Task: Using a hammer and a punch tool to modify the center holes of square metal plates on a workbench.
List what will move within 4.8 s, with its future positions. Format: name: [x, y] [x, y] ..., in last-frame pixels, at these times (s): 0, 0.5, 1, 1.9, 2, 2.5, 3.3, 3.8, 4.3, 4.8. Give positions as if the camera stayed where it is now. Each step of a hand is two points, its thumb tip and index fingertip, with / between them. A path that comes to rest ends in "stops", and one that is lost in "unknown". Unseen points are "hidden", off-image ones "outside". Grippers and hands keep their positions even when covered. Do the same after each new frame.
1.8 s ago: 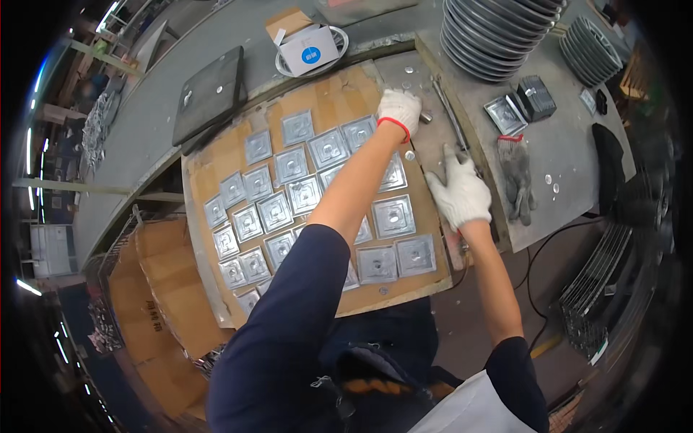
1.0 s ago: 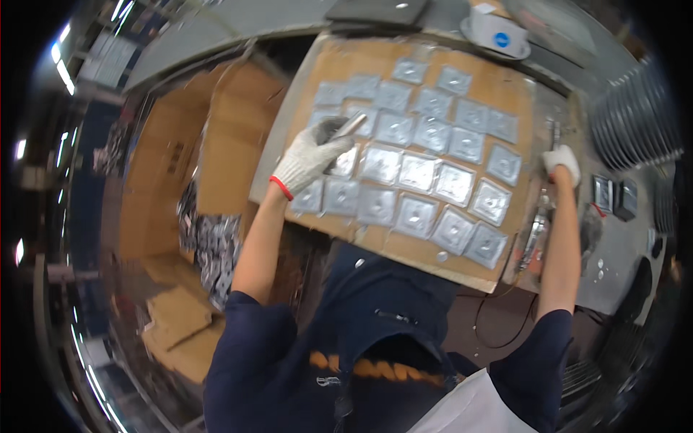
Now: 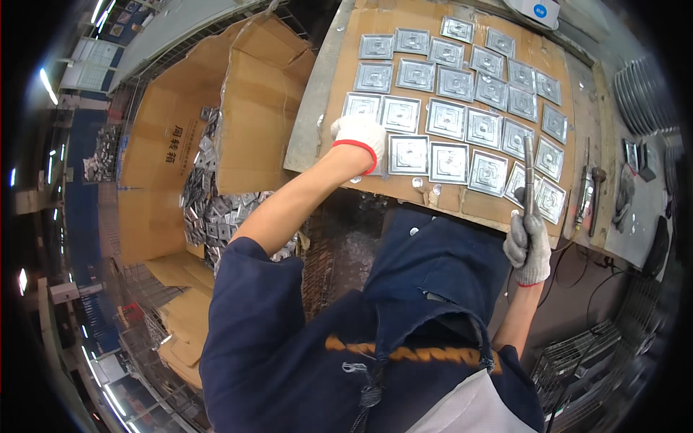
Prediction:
short steel punch: [354, 157] [355, 156] [355, 131] [354, 149] [354, 149] [352, 147] [323, 145] [391, 145] [390, 147] [396, 145]
long steel striking rod: [528, 182] [515, 207] [507, 196] [320, 112] [309, 116] [380, 130] [432, 168] [488, 182] [464, 157] [440, 143]
square metal plate: [378, 162] [378, 162] [378, 162] [378, 162] [378, 162] [378, 162] [348, 153] stops
left hand: [366, 150]/[363, 144] [356, 158]/[347, 152] [367, 146]/[354, 134] [370, 153]/[358, 153] [370, 152]/[358, 152] [366, 151]/[354, 147] [332, 138]/[323, 137] [404, 149]/[394, 144] [408, 151]/[395, 147] [411, 151]/[396, 148]
right hand: [532, 213]/[519, 190] [516, 233]/[506, 214] [511, 227]/[501, 213] [393, 158]/[400, 117] [374, 160]/[385, 130] [423, 171]/[436, 159] [443, 194]/[450, 191] [485, 212]/[489, 217] [465, 199]/[471, 191] [453, 173]/[468, 166]

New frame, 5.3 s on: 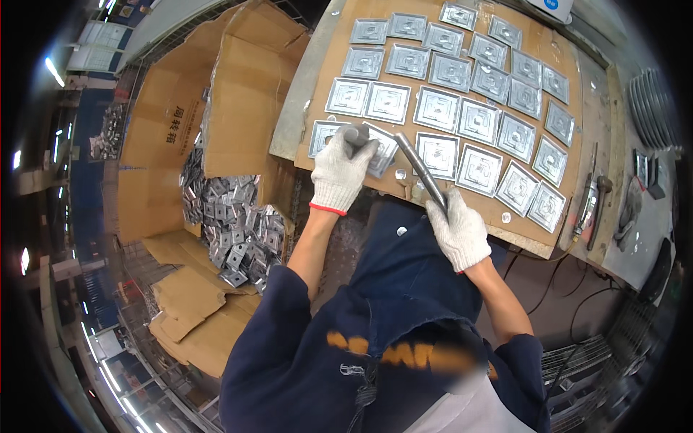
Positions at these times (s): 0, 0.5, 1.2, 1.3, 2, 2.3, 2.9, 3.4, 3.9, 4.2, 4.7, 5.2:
short steel punch: [355, 136] [350, 146] [346, 132] [342, 131] [424, 149] [423, 151] [422, 148] [401, 137] [413, 160] [403, 146] [467, 145] [467, 157]
long steel striking rod: [422, 174] [395, 140] [488, 207] [492, 206] [487, 206] [482, 184] [451, 158] [469, 176] [434, 156] [442, 200] [492, 218] [504, 220]
square metal plate: [378, 150] [376, 153] [370, 170] stops
square metal plate: [437, 156] [437, 156] [437, 156] [437, 156] [437, 156] [437, 156] [437, 156] [418, 154] [430, 166] [422, 159] [411, 151] [411, 151]
left hand: [370, 147]/[361, 137] [371, 153]/[360, 138] [357, 131]/[341, 121] [354, 130]/[338, 122] [433, 155]/[425, 146] [442, 159]/[429, 144] [438, 158]/[427, 145] [417, 150]/[412, 137] [424, 170]/[422, 150] [419, 155]/[411, 139] [480, 164]/[472, 151] [475, 168]/[470, 153]
right hand: [428, 205]/[441, 201] [404, 175]/[423, 177] [478, 235]/[484, 237] [485, 235]/[490, 237] [486, 235]/[489, 240] [491, 220]/[499, 216] [470, 199]/[486, 193] [469, 208]/[478, 208] [444, 190]/[458, 189] [446, 233]/[460, 231] [488, 248]/[491, 246] [499, 247]/[502, 248]

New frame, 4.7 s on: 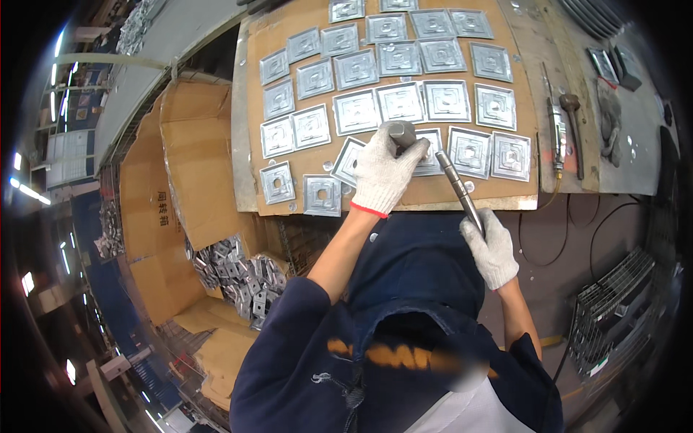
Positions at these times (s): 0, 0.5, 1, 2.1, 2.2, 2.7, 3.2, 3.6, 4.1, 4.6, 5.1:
short steel punch: [402, 133] [410, 143] [410, 144] [401, 163] [394, 166] [377, 149] [458, 132] [473, 141] [476, 146] [464, 145] [452, 159]
long steel striking rod: [460, 193] [474, 190] [465, 119] [428, 156] [425, 151] [441, 207] [511, 186] [509, 190] [538, 131] [521, 172] [472, 158]
square metal plate: [427, 152] [427, 152] [427, 152] [422, 164] [412, 164] [408, 157] [403, 154] stops
square metal plate: [469, 153] [469, 153] [469, 153] [469, 153] [469, 153] [469, 153] [469, 153] [469, 153] [469, 153] [476, 158] [463, 172]
left hand: [422, 147]/[411, 137] [422, 151]/[412, 139] [424, 158]/[417, 141] [409, 171]/[408, 151] [408, 176]/[408, 154] [398, 158]/[389, 140] [470, 150]/[462, 137] [482, 154]/[474, 135] [481, 157]/[469, 142] [474, 158]/[464, 141] [457, 168]/[459, 146]
right hand: [465, 225]/[471, 221] [476, 220]/[484, 218] [481, 194]/[497, 171] [440, 189]/[456, 182] [439, 190]/[455, 183] [448, 238]/[460, 231] [504, 221]/[507, 220] [506, 222]/[512, 221] [526, 193]/[537, 180] [510, 213]/[519, 211] [479, 190]/[494, 191]

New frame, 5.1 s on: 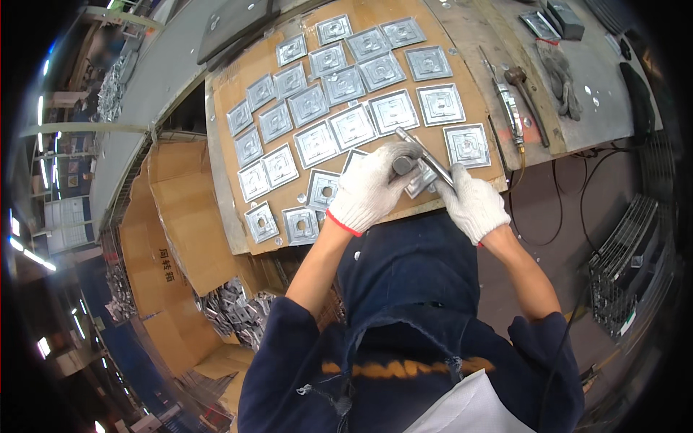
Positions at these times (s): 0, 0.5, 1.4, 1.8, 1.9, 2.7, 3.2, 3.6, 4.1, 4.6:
short steel punch: [404, 165] [452, 120] [472, 135] [473, 133] [473, 132] [474, 133] [471, 135] [471, 131] [458, 118] [476, 136]
long steel striking rod: [427, 158] [504, 157] [508, 162] [525, 131] [549, 112] [535, 139] [501, 139] [510, 173] [505, 147] [517, 194]
square metal plate: [467, 146] [467, 146] [467, 146] [467, 146] [467, 146] [467, 146] [467, 146] [479, 154] [480, 159] [488, 162]
left hand: [410, 171]/[407, 150] [465, 138]/[452, 126] [479, 152]/[471, 136] [480, 151]/[470, 137] [480, 151]/[470, 136] [486, 152]/[473, 129] [484, 154]/[467, 136] [485, 150]/[474, 132] [468, 137]/[464, 118] [486, 154]/[474, 137]
right hand: [440, 186]/[457, 183] [502, 190]/[503, 194] [509, 193]/[515, 199] [532, 180]/[534, 176] [537, 174]/[540, 164] [538, 183]/[541, 182] [510, 177]/[522, 173] [510, 202]/[517, 202] [511, 182]/[517, 183] [517, 220]/[518, 224]

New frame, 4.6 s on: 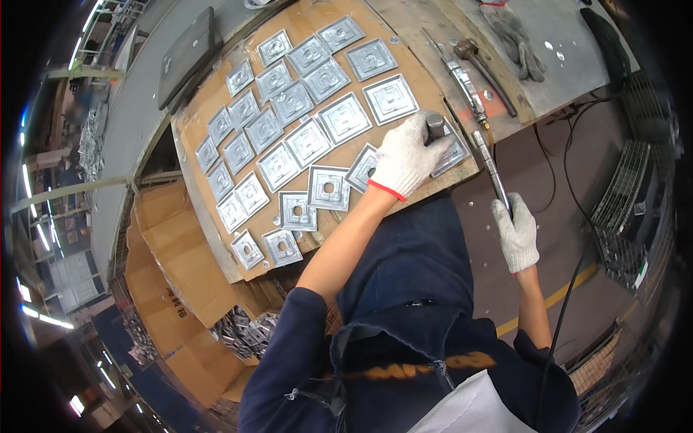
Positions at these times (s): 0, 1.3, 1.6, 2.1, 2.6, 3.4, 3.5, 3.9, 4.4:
short steel punch: [434, 124] [449, 136] [441, 131] [424, 136] [388, 101] [388, 78] stops
long steel striking rod: [492, 173] [467, 142] [514, 133] [459, 129] [480, 142] [463, 153] [460, 149] [457, 26] [448, 64]
square metal plate: [449, 149] [447, 145] [447, 145] [432, 140] [424, 150] stops
left hand: [447, 141]/[433, 125] [457, 147]/[442, 129] [450, 146]/[438, 127] [429, 150]/[429, 131] [404, 117]/[397, 101] [394, 95]/[392, 79] [397, 94]/[393, 81] [402, 95]/[393, 84] [410, 92]/[392, 86]
right hand: [495, 201]/[499, 204] [483, 180]/[494, 174] [507, 181]/[513, 177] [468, 169]/[479, 166] [485, 175]/[494, 173] [470, 181]/[479, 180] [467, 179]/[476, 179] [462, 97]/[467, 94] [462, 105]/[474, 91]

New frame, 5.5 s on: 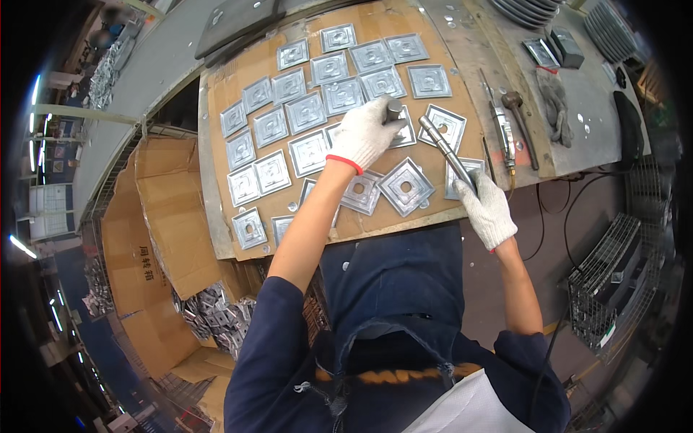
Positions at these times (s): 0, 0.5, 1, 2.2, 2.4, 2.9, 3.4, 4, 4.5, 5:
short steel punch: [393, 108] [394, 113] [395, 112] [335, 122] [340, 124] [346, 124] [340, 121] [283, 138] [297, 141] [301, 141]
long steel striking rod: [447, 154] [441, 160] [414, 98] [416, 149] [404, 155] [368, 56] [397, 128] [386, 144] [374, 167] [299, 83]
square metal plate: [334, 136] [334, 136] [334, 136] [334, 136] [334, 136] [334, 136] [350, 142] [323, 140] stops
left hand: [402, 124]/[390, 112] [405, 127]/[394, 117] [407, 126]/[391, 116] [349, 131]/[341, 128] [356, 132]/[342, 127] [361, 132]/[346, 126] [359, 130]/[346, 123] [302, 142]/[294, 138] [314, 145]/[302, 144] [317, 146]/[304, 143]
right hand: [458, 183]/[465, 182] [453, 184]/[461, 182] [432, 138]/[446, 132] [430, 175]/[441, 173] [418, 183]/[430, 181] [366, 135]/[384, 124] [410, 170]/[422, 164] [399, 172]/[410, 167] [388, 185]/[407, 184] [313, 151]/[332, 137]

